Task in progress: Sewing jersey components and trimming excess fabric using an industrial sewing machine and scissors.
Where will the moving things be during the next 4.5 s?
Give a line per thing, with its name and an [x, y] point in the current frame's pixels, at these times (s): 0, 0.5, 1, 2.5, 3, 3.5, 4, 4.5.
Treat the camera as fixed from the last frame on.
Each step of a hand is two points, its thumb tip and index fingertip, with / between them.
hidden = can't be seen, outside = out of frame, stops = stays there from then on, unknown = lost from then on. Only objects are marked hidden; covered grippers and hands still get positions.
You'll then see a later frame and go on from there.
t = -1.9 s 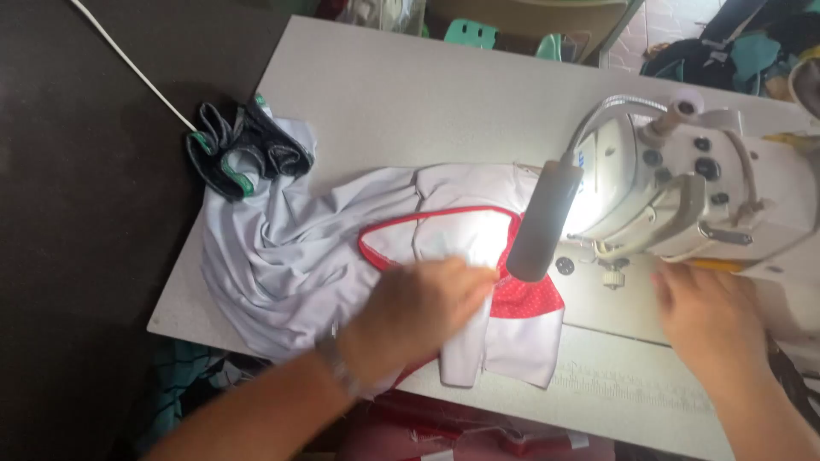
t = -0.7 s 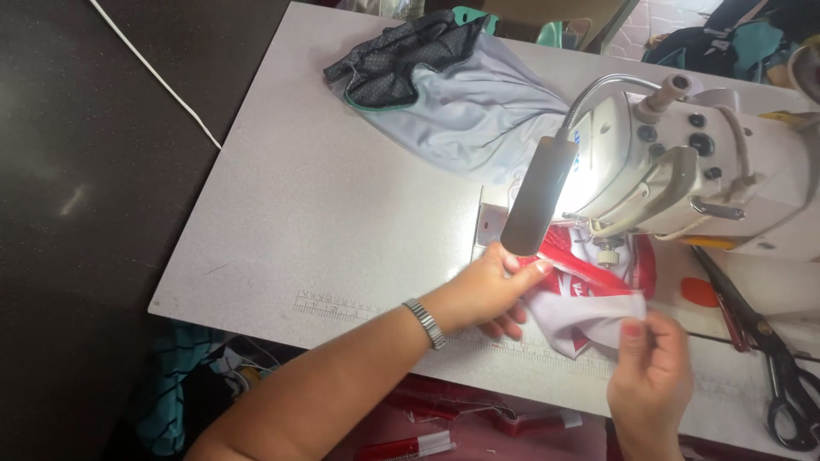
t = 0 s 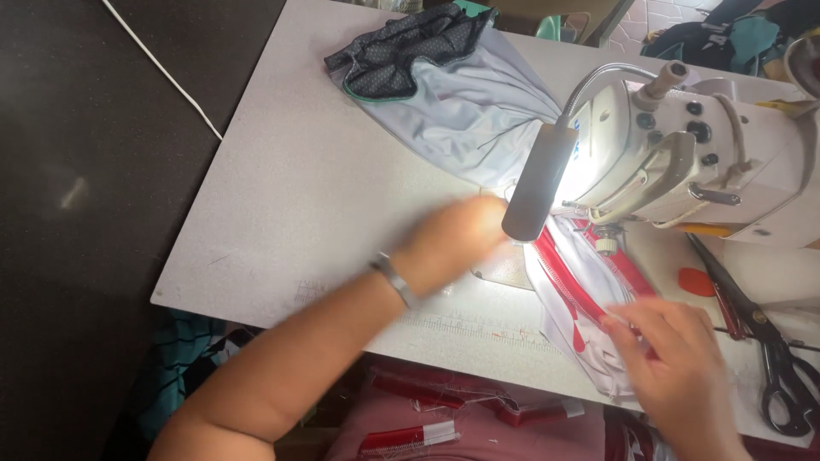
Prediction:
left hand: [508, 230]/[496, 243] [512, 300]/[503, 279] [531, 317]/[519, 291] [529, 308]/[505, 302] [514, 274]/[524, 260] [515, 275]/[516, 268] [516, 272]/[521, 262] [517, 265]/[521, 251]
right hand: [612, 326]/[611, 310] [590, 292]/[557, 296] [615, 263]/[569, 261] [547, 277]/[530, 272] [533, 280]/[528, 277] [534, 279]/[528, 275] [537, 273]/[528, 268] [540, 267]/[530, 259]

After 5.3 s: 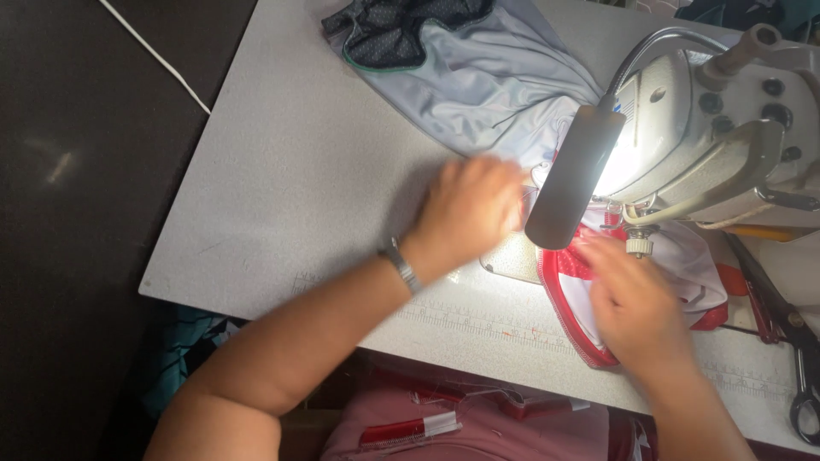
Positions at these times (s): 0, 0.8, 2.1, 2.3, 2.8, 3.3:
white and grey jersey with red collar: [536, 138] [379, 208] [388, 278] stops
left hand: [508, 203]/[512, 197] [351, 267]/[345, 281] [524, 265]/[516, 249] [518, 237]/[513, 230] [521, 242]/[517, 247] [522, 242]/[523, 239]
right hand: [608, 277]/[578, 245] [487, 324]/[478, 273] [544, 264]/[545, 245] [547, 263]/[550, 249] [551, 258]/[552, 252] [557, 253]/[559, 249]

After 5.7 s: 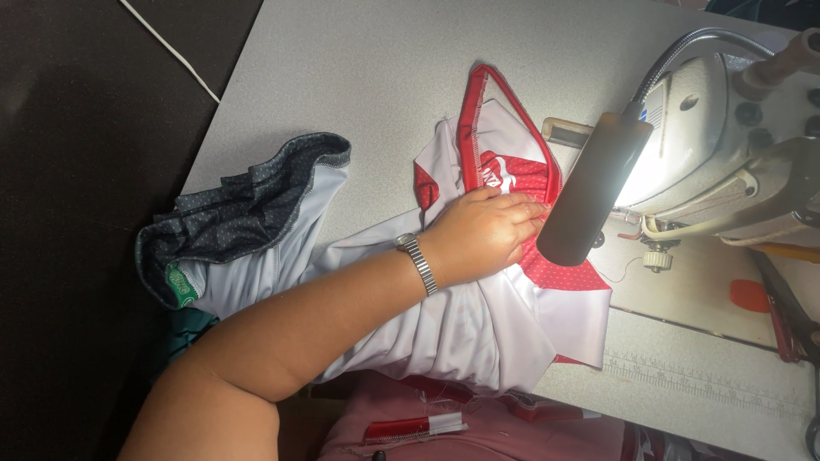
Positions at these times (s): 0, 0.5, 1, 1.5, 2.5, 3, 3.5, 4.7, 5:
white and grey jersey with red collar: [391, 269] [390, 270] [391, 268] [395, 261] [364, 197] [372, 176] [385, 195] [369, 197] [366, 190]
left hand: [525, 239]/[542, 227] [525, 239]/[541, 226] [526, 241]/[543, 227] [424, 318]/[406, 259] [511, 248]/[515, 214] [501, 199]/[501, 208] [557, 326]/[552, 308] [542, 327]/[546, 278] [537, 323]/[542, 273]

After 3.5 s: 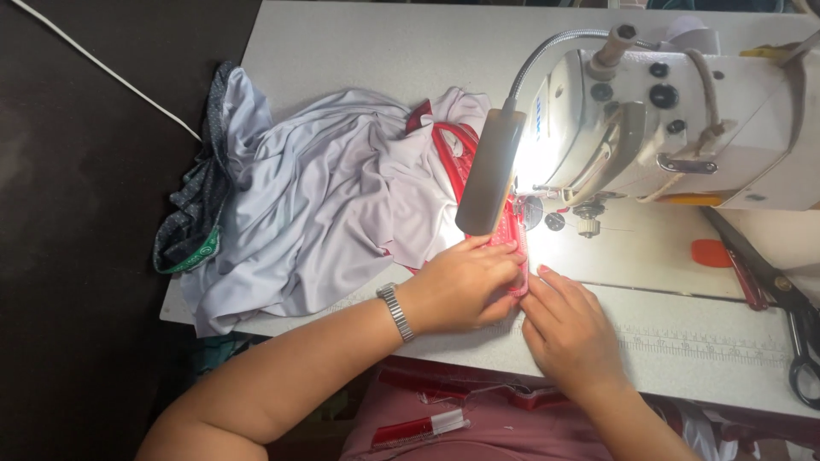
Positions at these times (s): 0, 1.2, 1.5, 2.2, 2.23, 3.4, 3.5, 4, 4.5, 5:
white and grey jersey with red collar: [348, 205] [338, 210] [337, 205] [338, 204] [339, 205] [338, 193] [338, 193] [340, 193] [308, 199] [304, 215]
left hand: [513, 297]/[508, 282] [505, 302]/[502, 257] [504, 301]/[502, 255] [505, 284]/[503, 240] [505, 284]/[503, 240] [495, 182]/[507, 137] [501, 178]/[507, 132] [495, 166]/[503, 128] [378, 218]/[359, 213] [450, 362]/[465, 307]
right hand: [536, 308]/[522, 299] [526, 293]/[511, 274] [524, 289]/[511, 272] [524, 268]/[511, 252] [524, 268]/[511, 252] [641, 184]/[636, 178] [654, 172]/[649, 166] [678, 138]/[678, 134] [491, 254]/[481, 212] [483, 383]/[479, 355]

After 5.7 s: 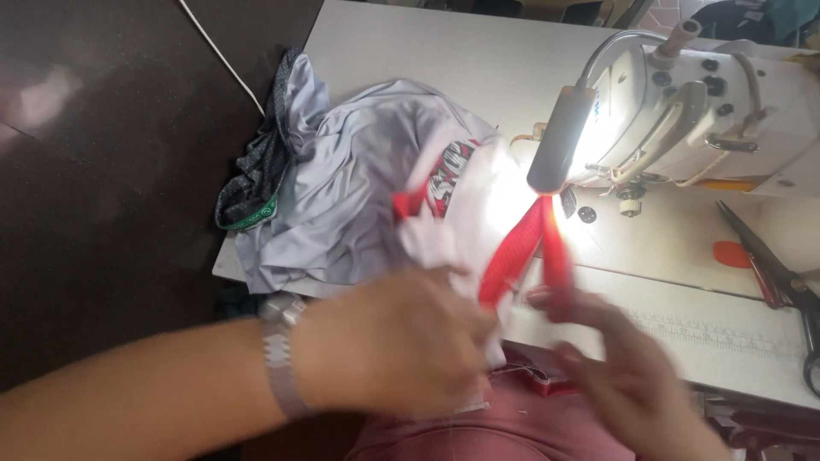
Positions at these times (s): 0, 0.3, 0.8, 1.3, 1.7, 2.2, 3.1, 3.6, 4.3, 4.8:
white and grey jersey with red collar: [384, 199] [393, 208] [400, 209] [392, 207] [395, 207] [406, 211] [418, 192] [430, 196] [400, 209] [393, 200]
left hand: [460, 352]/[436, 353] [471, 389]/[453, 340] outside/[587, 399] [475, 347]/[466, 349] [496, 368]/[482, 385] [552, 410]/[542, 425] [523, 329]/[488, 334] [530, 345]/[496, 348] [522, 345]/[511, 342] [506, 328]/[504, 320]
right hand: [560, 359]/[544, 326] [530, 386]/[516, 375] [508, 450]/[533, 441] [531, 366]/[524, 353] [579, 428]/[574, 421] [569, 408]/[570, 383] [553, 233]/[541, 223] [558, 266]/[549, 257] [549, 342]/[543, 330] [539, 335]/[539, 320]

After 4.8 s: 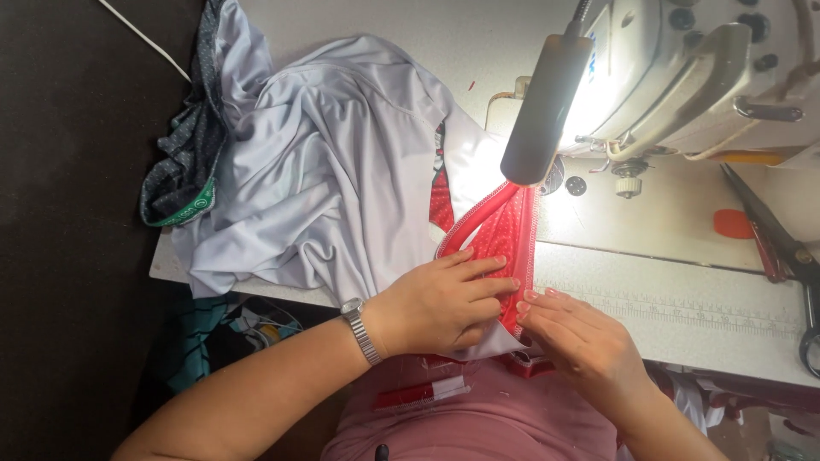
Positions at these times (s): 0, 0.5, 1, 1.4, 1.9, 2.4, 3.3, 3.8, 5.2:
left hand: [487, 323]/[484, 314] [491, 302]/[493, 290] [502, 260]/[505, 248] [515, 321]/[502, 328] [539, 360]/[544, 318] [531, 331]/[523, 264] [534, 277]/[526, 214] [523, 278]/[525, 219] [517, 264]/[522, 211]
right hand: [522, 334]/[522, 319] [530, 306]/[524, 293] [532, 258]/[527, 253] [544, 242]/[532, 235] [549, 349]/[549, 342] [534, 343]/[527, 330] [529, 277]/[525, 272] [528, 263]/[526, 256] [531, 232]/[527, 227]

